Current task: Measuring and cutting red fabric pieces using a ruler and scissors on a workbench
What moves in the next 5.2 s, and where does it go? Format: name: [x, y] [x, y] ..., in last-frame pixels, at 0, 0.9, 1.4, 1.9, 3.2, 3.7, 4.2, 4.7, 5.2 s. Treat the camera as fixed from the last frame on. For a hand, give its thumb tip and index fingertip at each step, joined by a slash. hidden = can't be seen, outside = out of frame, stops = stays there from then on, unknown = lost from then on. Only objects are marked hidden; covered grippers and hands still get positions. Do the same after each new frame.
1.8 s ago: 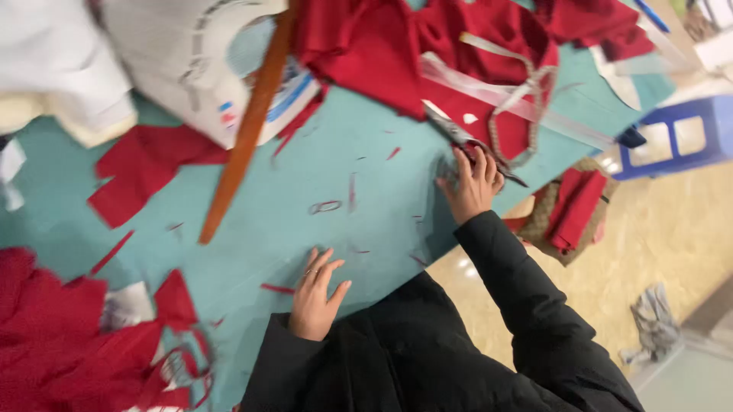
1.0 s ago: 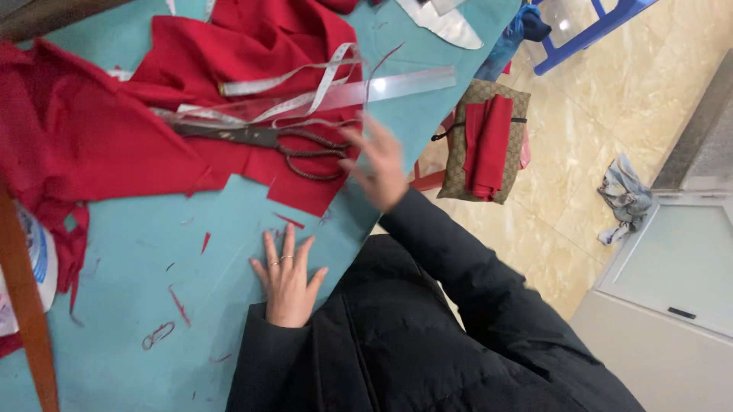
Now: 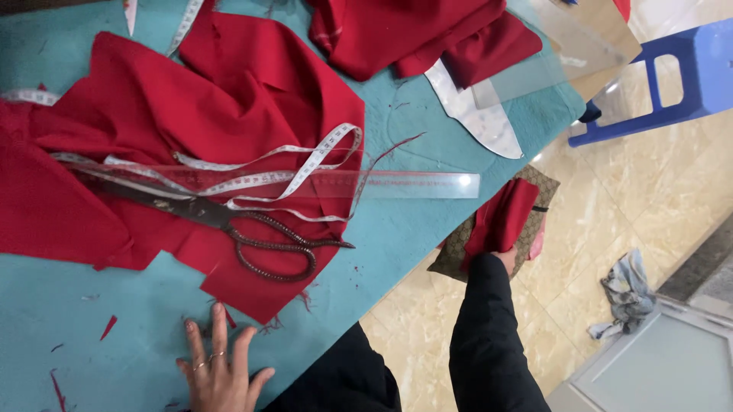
large red fabric panel: [504, 220] [121, 385] outside [115, 348] outside outside [66, 368] [45, 403] [52, 387]
left hand: [274, 376]/[250, 330] outside outside outside outside outside outside outside outside
right hand: [487, 232]/[516, 230] outside/[177, 369] outside [200, 240]/[186, 226] [119, 391]/[110, 371] outside [155, 297]/[138, 278] [96, 387]/[99, 339] [112, 378]/[120, 354]

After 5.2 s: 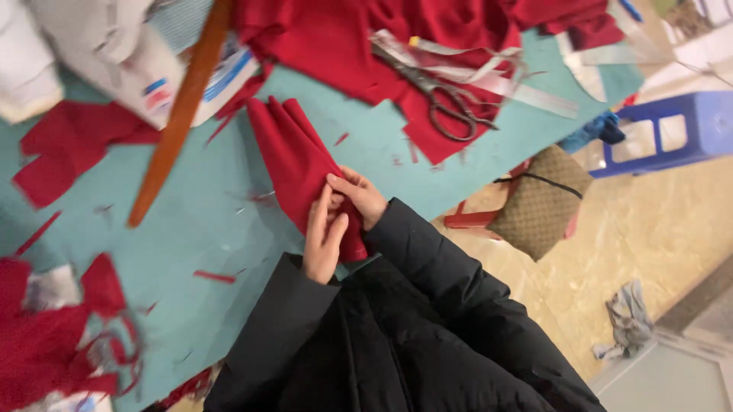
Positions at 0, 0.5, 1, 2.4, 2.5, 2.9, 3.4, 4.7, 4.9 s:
large red fabric panel: [305, 166] [606, 45] hidden hidden hidden [587, 60] stops
big crumpled dark red cloth: [34, 349] [34, 349] [34, 349] hidden hidden hidden hidden outside outside
large folded newspaper: [132, 57] [132, 57] [132, 57] [132, 57] [132, 57] [132, 57] [132, 57] outside outside
left hand: [344, 215]/[327, 183] [415, 197]/[419, 186] [293, 226]/[288, 216] unknown
right hand: [329, 180]/[328, 171] [647, 39]/[644, 26] [535, 55]/[566, 39] [245, 179]/[241, 161] [248, 179]/[244, 161] [245, 189]/[244, 169] [283, 184]/[283, 165] [299, 145]/[294, 124] [250, 104]/[243, 84]

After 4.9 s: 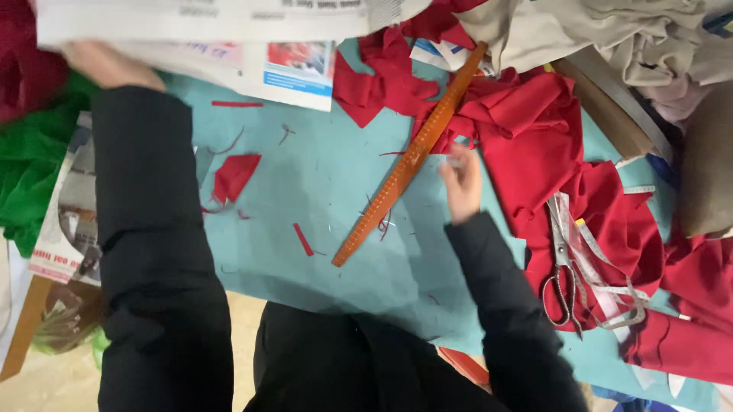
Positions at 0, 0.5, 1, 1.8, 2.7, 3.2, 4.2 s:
red bodice piece with chalk lines: [701, 272] [701, 272] [701, 272] [701, 272] [701, 272] [705, 239] hidden
large folded newspaper: [229, 29] [249, 13] outside stops
olive pressing cushion: [708, 166] [708, 166] [708, 166] outside [657, 97] [607, 94] [607, 94]
left hand: [72, 23]/[61, 4] [106, 56]/[63, 52] [386, 248]/[388, 207] [398, 238]/[372, 210] [399, 232]/[376, 206] [398, 236]/[372, 210] [438, 247]/[425, 225]
right hand: [441, 164]/[452, 149] [414, 57]/[421, 47] [561, 135]/[577, 125] outside [703, 131]/[664, 119] [670, 197]/[715, 174] unknown

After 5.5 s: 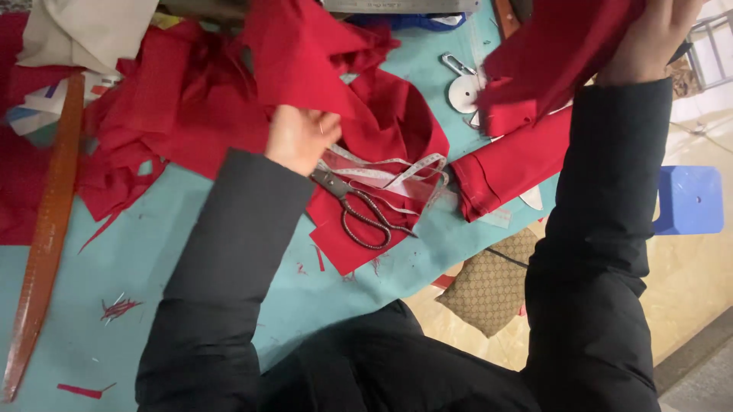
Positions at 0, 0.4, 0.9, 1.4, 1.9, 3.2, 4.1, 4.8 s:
red bodice piece with chalk lines: [309, 63] [273, 274] [73, 314] [80, 300] [58, 316] [171, 296] stops
clear plastic ruler: [389, 181] [389, 181] [389, 181] [389, 181] [389, 181] [389, 181] [389, 181] [395, 166]
white measuring tape: [395, 174] [395, 174] [395, 174] [395, 174] [395, 174] [395, 174] [423, 152] [375, 197]
left hand: [308, 92]/[320, 92] [258, 224]/[295, 216] [124, 321]/[138, 319] [147, 310]/[165, 308] [115, 310]/[146, 311] [165, 391]/[185, 374] [135, 375]/[116, 366] [138, 370]/[117, 361]

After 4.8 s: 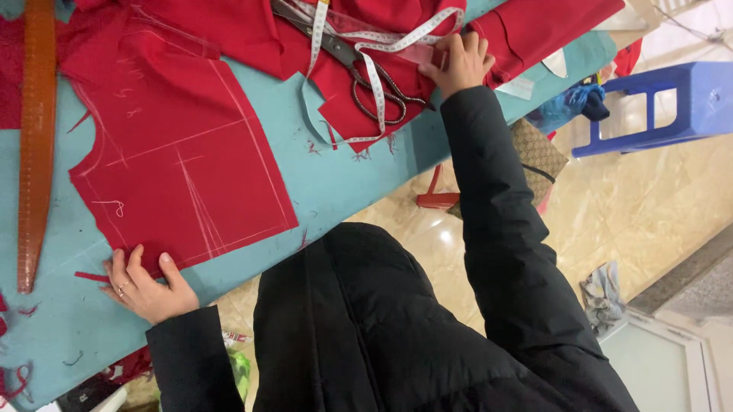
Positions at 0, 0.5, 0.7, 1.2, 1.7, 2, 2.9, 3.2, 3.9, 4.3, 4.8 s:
clear plastic ruler: [407, 48] [421, 85] [467, 124] [534, 139] [489, 104] [409, 200] [357, 213] [359, 211] [357, 208] [374, 205] [376, 200]
left hand: [162, 254]/[140, 248] [162, 256]/[140, 248] [172, 257]/[144, 248] [176, 263]/[146, 254] [159, 284]/[141, 276] [208, 296]/[182, 278] [203, 297]/[174, 286] [200, 296]/[174, 284] [201, 296]/[177, 283] [221, 293]/[202, 273] [223, 289]/[206, 270]
right hand: [419, 68]/[443, 46] [432, 85]/[441, 84] [526, 151]/[537, 163] [598, 186]/[610, 215] [535, 180]/[551, 202] [447, 177]/[458, 180] [419, 173]/[442, 176] [419, 172]/[443, 175] [417, 170]/[441, 173] [437, 169]/[453, 172] [435, 162]/[456, 167]

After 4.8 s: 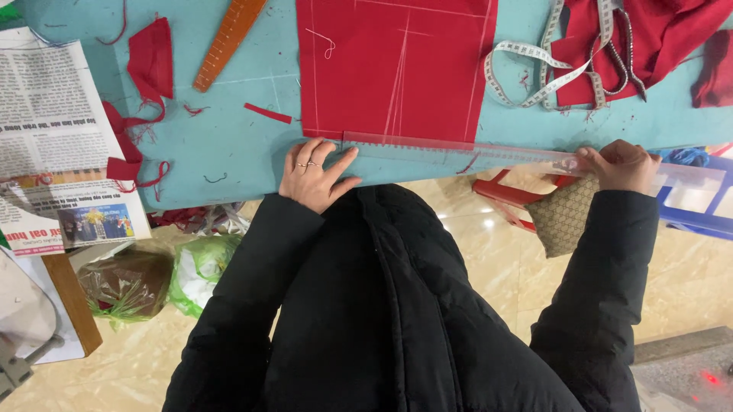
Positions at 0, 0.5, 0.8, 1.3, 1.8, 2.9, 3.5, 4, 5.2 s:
left hand: [361, 177]/[354, 151] [361, 172]/[349, 152] [360, 171]/[347, 153] [360, 169]/[347, 152] [360, 166]/[348, 151] [355, 167]/[349, 149] stops
right hand: [580, 150]/[601, 163] [574, 146]/[597, 160] [572, 146]/[595, 160] [567, 144]/[595, 160] [565, 144]/[591, 159] [560, 143]/[580, 153] [563, 141]/[590, 157] stops

